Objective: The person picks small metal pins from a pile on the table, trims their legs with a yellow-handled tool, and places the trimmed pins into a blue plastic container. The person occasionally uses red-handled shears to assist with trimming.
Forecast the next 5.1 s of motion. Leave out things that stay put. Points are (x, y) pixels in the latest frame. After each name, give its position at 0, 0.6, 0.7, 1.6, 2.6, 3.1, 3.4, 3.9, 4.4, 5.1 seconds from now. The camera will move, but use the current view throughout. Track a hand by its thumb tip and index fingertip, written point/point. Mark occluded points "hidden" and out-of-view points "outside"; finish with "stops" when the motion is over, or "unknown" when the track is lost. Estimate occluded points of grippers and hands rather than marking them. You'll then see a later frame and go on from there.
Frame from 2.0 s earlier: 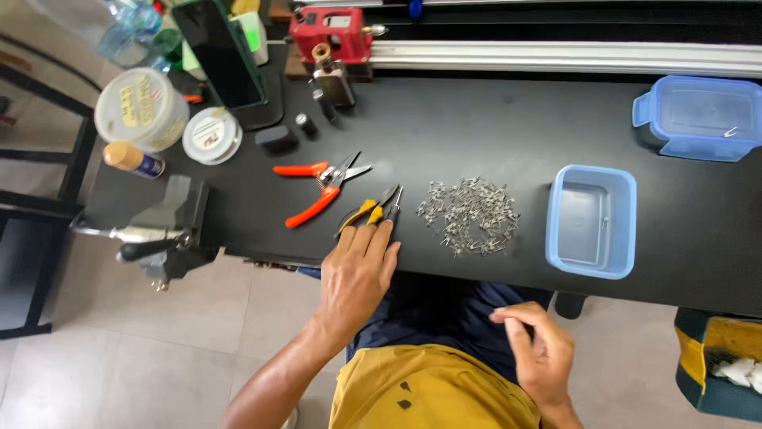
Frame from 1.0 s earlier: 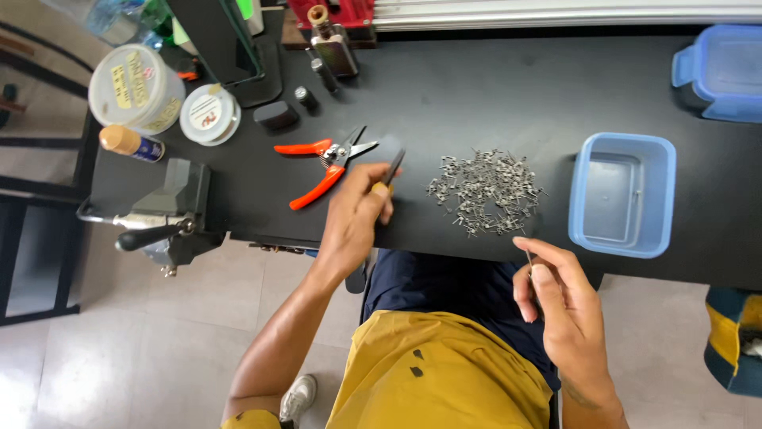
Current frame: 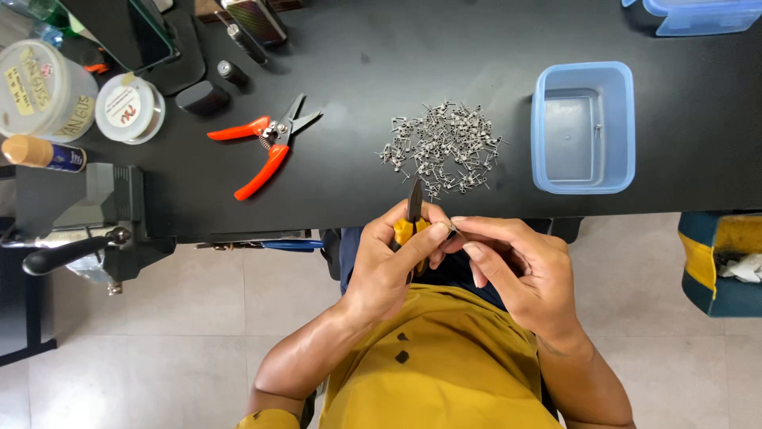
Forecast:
yellow-handled pliers: (412, 224) (423, 222) (423, 226) (445, 253) (441, 236) (447, 247) (445, 241) (415, 215) (400, 192) (396, 217)
black-handled metal rod tool: (488, 249) (526, 238) (531, 237) (534, 252) (512, 254) (527, 256) (535, 246) (564, 232) (506, 224) (475, 238)
small coiled metal pin: (452, 230) (487, 210) (490, 202) (498, 221) (496, 227) (510, 236) (504, 226) (541, 212) (566, 125) (566, 125)
left hand: (442, 228)/(444, 222) (449, 231)/(451, 208) (439, 226)/(451, 195) (448, 254)/(467, 214) (444, 244)/(471, 210) (442, 249)/(473, 220) (439, 240)/(470, 209) (416, 215)/(430, 179) (408, 188)/(402, 186) (434, 220)/(428, 228)
right hand: (470, 246)/(458, 223) (494, 214)/(490, 208) (496, 203)/(494, 202) (510, 228)/(520, 220) (508, 230)/(505, 230) (522, 228)/(513, 239) (514, 221)/(518, 225) (554, 209)/(556, 215) (485, 214)/(475, 187) (453, 232)/(446, 215)

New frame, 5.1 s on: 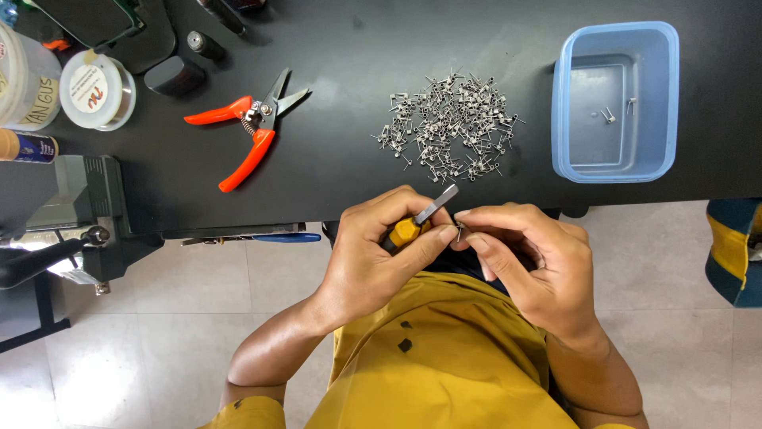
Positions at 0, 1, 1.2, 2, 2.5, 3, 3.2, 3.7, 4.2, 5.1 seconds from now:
yellow-handled pliers: (410, 226) (449, 267) (440, 264) (451, 254) (454, 262) (446, 254) (444, 250) (415, 190) (396, 182) (462, 257)
black-handled metal rod tool: (499, 248) (557, 262) (541, 278) (531, 263) (548, 277) (556, 263) (556, 261) (650, 229) (611, 210) hidden
small coiled metal pin: (458, 228) (523, 230) (519, 239) (523, 226) (535, 238) (529, 224) (532, 228) (585, 159) (635, 94) (635, 94)
left hand: (452, 226)/(445, 234) (458, 261)/(482, 224) (457, 258)/(483, 227) (455, 248)/(489, 213) (448, 254)/(491, 230) (438, 242)/(479, 213) (437, 244)/(475, 216) (428, 184)/(424, 172) (414, 175)/(406, 171) (490, 226)/(474, 228)
right hand: (474, 239)/(465, 218) (531, 235)/(534, 225) (530, 243)/(520, 244) (528, 239)/(525, 235) (540, 239)/(529, 246) (532, 238)/(540, 233) (539, 232)/(538, 238) (638, 190)/(651, 149) (575, 187)/(581, 171) (491, 236)/(462, 210)

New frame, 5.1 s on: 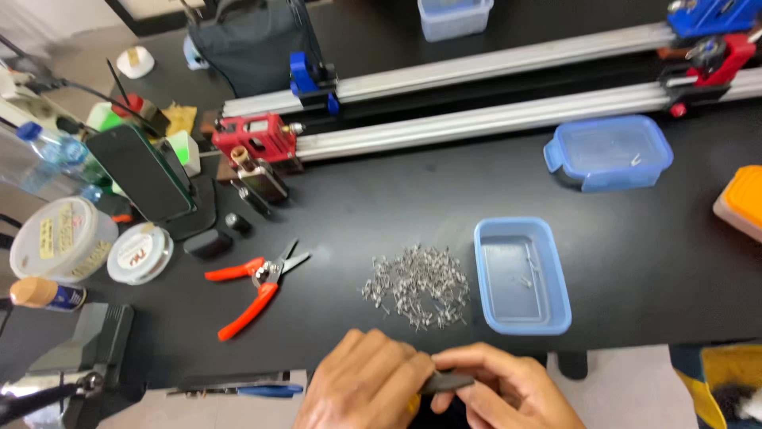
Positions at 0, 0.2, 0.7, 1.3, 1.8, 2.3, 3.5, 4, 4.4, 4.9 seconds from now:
yellow-handled pliers: (418, 394) (429, 391) (406, 385) (421, 400) (412, 396) (418, 386) (420, 392) (400, 337) (404, 342) (382, 344)
black-handled metal rod tool: hidden hidden (493, 392) (504, 400) (490, 408) (481, 395) (513, 401) (545, 372) (482, 372) (459, 379)
small coiled metal pin: hidden hidden (451, 350) (469, 361) (465, 365) (463, 360) (478, 368) (509, 315) (530, 281) (530, 281)
left hand: (435, 366)/(427, 370) (433, 389)/(435, 376) (415, 384)/(428, 342) (428, 398)/(437, 356) (425, 391)/(436, 357) (421, 382)/(438, 351) (416, 382)/(439, 354) (408, 330)/(404, 324) (401, 335)/(404, 330) (417, 345)/(415, 349)
right hand: (458, 386)/(432, 361) (452, 379)/(433, 369) (462, 364)/(465, 357) (478, 371)/(486, 362) (478, 373)/(471, 374) (478, 375)/(470, 369) (486, 371)/(488, 375) (535, 345)/(536, 310) (465, 359)/(453, 338) (446, 363)/(442, 361)

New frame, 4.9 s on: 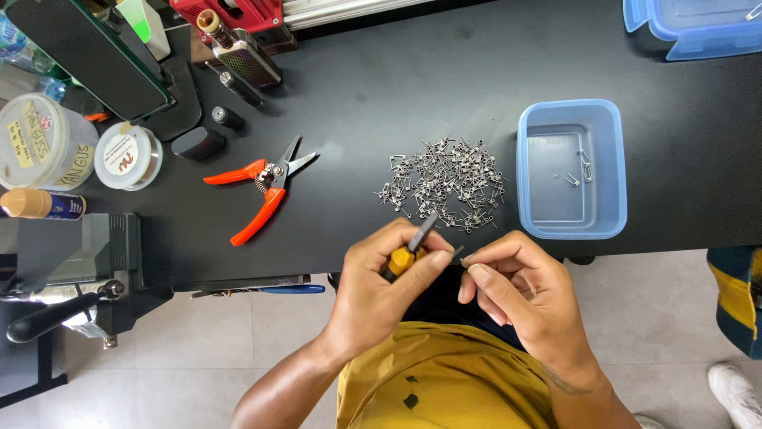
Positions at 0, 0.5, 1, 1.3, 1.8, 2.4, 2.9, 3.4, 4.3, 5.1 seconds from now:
yellow-handled pliers: (406, 254) (410, 285) (440, 300) (453, 316) (444, 324) (434, 308) (452, 313) (451, 309) (409, 261) (405, 284)
black-handled metal rod tool: (491, 286) (502, 293) (544, 309) (545, 315) (537, 327) (528, 304) (527, 318) (535, 318) (597, 282) (491, 300)
small coiled metal pin: (456, 257) (466, 278) (491, 263) (508, 273) (507, 290) (510, 272) (507, 290) (515, 284) (579, 211) (582, 169)
left hand: (446, 254)/(444, 258) (458, 280)/(457, 285) (449, 291)/(467, 252) (461, 309)/(474, 266) (454, 308)/(473, 274) (445, 306)/(464, 270) (456, 305)/(484, 273) (446, 300)/(480, 271) (418, 250)/(425, 235) (447, 278)/(448, 281)
right hand: (477, 271)/(472, 268) (472, 290)/(465, 265) (503, 277)/(512, 268) (519, 284)/(530, 278) (530, 297)/(516, 293) (526, 288)/(518, 278) (522, 297)/(520, 296) (527, 288)/(524, 289) (589, 254)/(593, 216) (466, 288)/(456, 267)

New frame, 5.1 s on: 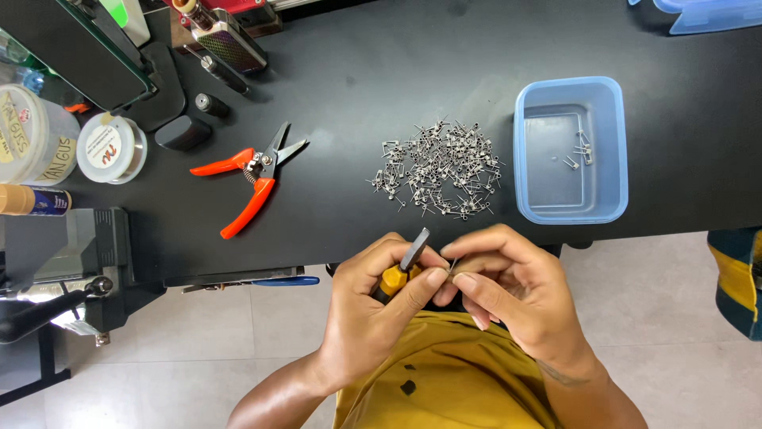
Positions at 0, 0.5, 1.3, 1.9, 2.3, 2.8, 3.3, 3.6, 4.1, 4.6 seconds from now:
yellow-handled pliers: (396, 275) (425, 293) (428, 310) (444, 299) (447, 314) (444, 298) (382, 242) (394, 221) (421, 288) (423, 293)
black-handled metal rod tool: (486, 290) (526, 296) (526, 318) (518, 308) (537, 318) (545, 310) (581, 264) (514, 262) (485, 286) (521, 272)
small coiled metal pin: (451, 273) (476, 254) (493, 280) (500, 277) (512, 284) (505, 273) (566, 209) (539, 136) stops
left hand: (440, 268)/(441, 271) (437, 283)/(450, 243) (444, 297)/(468, 263) (449, 294)/(474, 260) (448, 302)/(477, 276) (440, 287)/(472, 259) (392, 231)/(401, 209) (392, 216)/(396, 208) (433, 261)/(443, 244) (439, 267)/(452, 247)
right hand: (460, 278)/(449, 256) (488, 265)/(493, 254) (511, 280)/(501, 288) (518, 287)/(509, 280) (527, 279)/(519, 294) (518, 281)/(525, 275) (571, 236)/(576, 206) (494, 250)/(485, 218) (471, 262)/(448, 234) (500, 249)/(484, 232)

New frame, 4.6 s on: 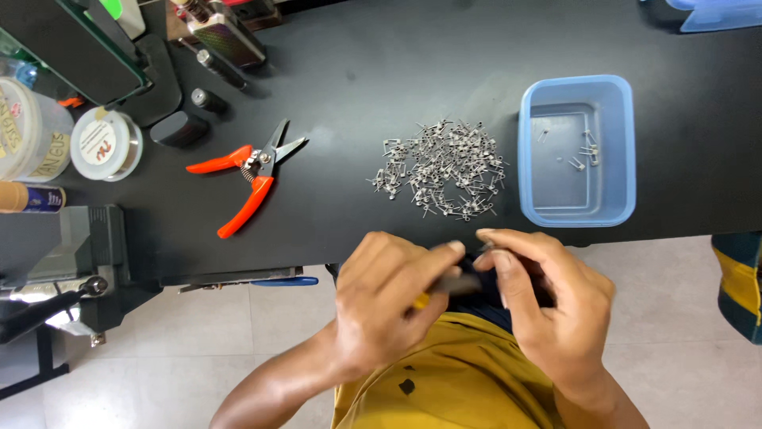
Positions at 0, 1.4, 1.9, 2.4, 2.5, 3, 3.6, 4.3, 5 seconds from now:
yellow-handled pliers: (424, 296) (437, 302) (453, 299) (453, 315) (449, 316) (446, 302) (448, 288) (461, 295) (408, 223)
black-handled metal rod tool: (525, 274) (536, 318) (529, 307) (542, 323) (543, 323) (556, 319) (572, 300) (572, 309) (517, 265)
small coiled metal pin: (486, 247) (506, 276) (514, 271) (522, 287) (523, 287) (518, 280) (549, 264) (538, 274) hidden
left hand: (441, 268)/(455, 249) (450, 293)/(475, 259) (451, 293)/(478, 259) (459, 310)/(488, 275) (454, 306)/(484, 275) (439, 291)/(476, 261) (463, 283)/(479, 240) (465, 296)/(490, 257) (402, 222)/(418, 198)
right hand: (503, 251)/(487, 233) (525, 280)/(514, 284) (528, 287)/(522, 278) (536, 286)/(527, 293) (537, 282)/(524, 298) (528, 285)/(533, 283) (560, 267)/(557, 274) (550, 278)/(549, 280) (504, 253)/(493, 221)

